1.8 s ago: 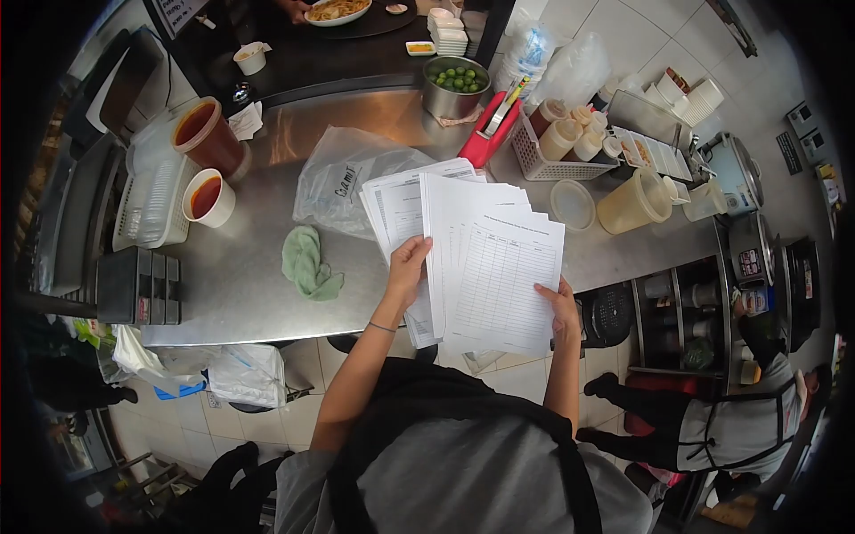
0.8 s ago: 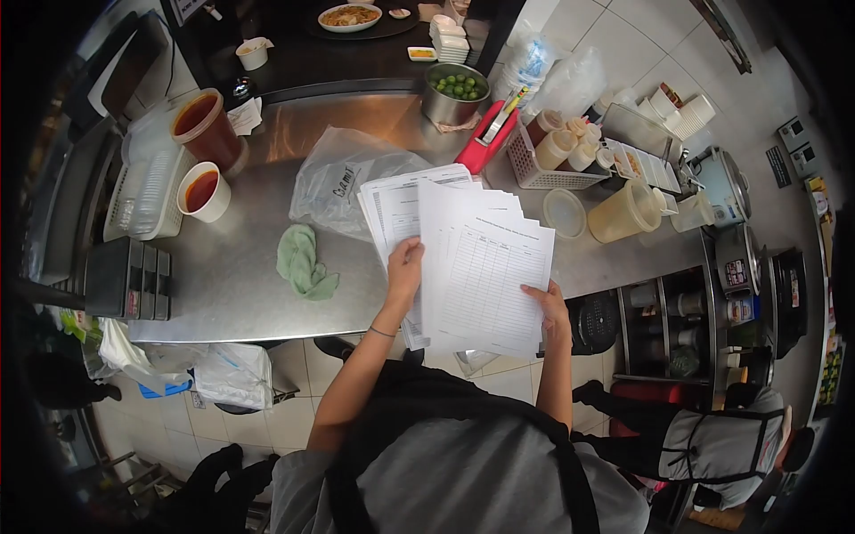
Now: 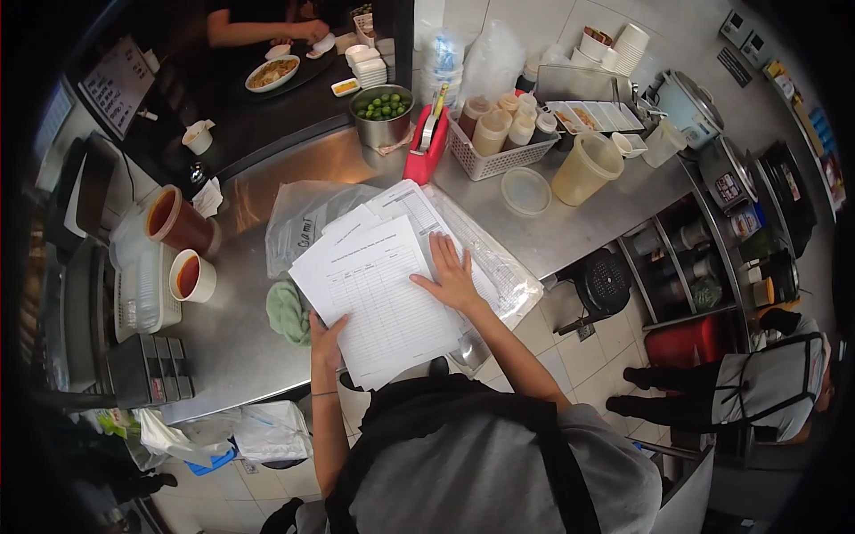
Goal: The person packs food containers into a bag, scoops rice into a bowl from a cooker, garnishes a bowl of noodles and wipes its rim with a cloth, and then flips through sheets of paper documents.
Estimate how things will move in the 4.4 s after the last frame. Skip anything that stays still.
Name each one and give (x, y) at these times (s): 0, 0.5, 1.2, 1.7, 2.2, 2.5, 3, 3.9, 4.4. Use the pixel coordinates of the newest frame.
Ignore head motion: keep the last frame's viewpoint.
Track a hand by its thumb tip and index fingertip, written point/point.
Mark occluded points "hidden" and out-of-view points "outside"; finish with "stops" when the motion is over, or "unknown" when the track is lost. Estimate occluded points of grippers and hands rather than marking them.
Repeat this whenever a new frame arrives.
stack of white printed forms: (379, 296) (366, 263) (401, 220) (467, 230) (288, 289) (281, 304) stops
green cloth: (286, 311) (286, 311) (286, 311) (264, 287) (268, 170) stops
stack of sheets with gray-banded tables: (430, 227) (430, 227) (430, 227) (430, 227) (430, 227) (430, 227) (430, 227) (416, 267) (406, 265)
left hand: (348, 314)/(328, 299) (331, 295)/(301, 260) (364, 252)/(325, 226) (263, 292)/(254, 281) (240, 202)/(232, 179) (265, 317)/(261, 305) (360, 320)/(368, 313) (388, 307)/(380, 289) (388, 307)/(376, 290)
right hand: (408, 286)/(424, 242) (416, 254)/(431, 215) (439, 237)/(439, 217) (496, 233)/(503, 220) (303, 285)/(310, 278) (291, 292)/(302, 278) (427, 360)/(406, 326) (450, 292)/(439, 300) (451, 288)/(440, 295)

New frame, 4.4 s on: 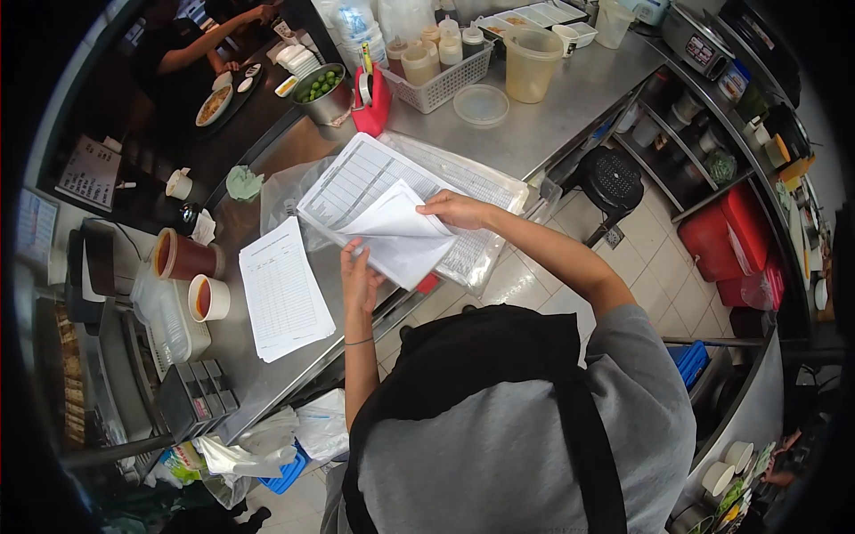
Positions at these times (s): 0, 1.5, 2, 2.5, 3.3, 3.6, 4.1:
left hand: (368, 248)/(355, 238) (364, 252)/(356, 243) (370, 250)/(357, 237) (375, 259)/(372, 250) (382, 246)/(376, 241) (386, 227)/(367, 226) (323, 220)/(336, 215)
right hand: (417, 207)/(413, 219) (415, 266)/(400, 235) (410, 233)/(411, 234) (417, 193)/(412, 200) (430, 176)/(420, 182) (408, 228)/(400, 212) (373, 232)/(351, 227)

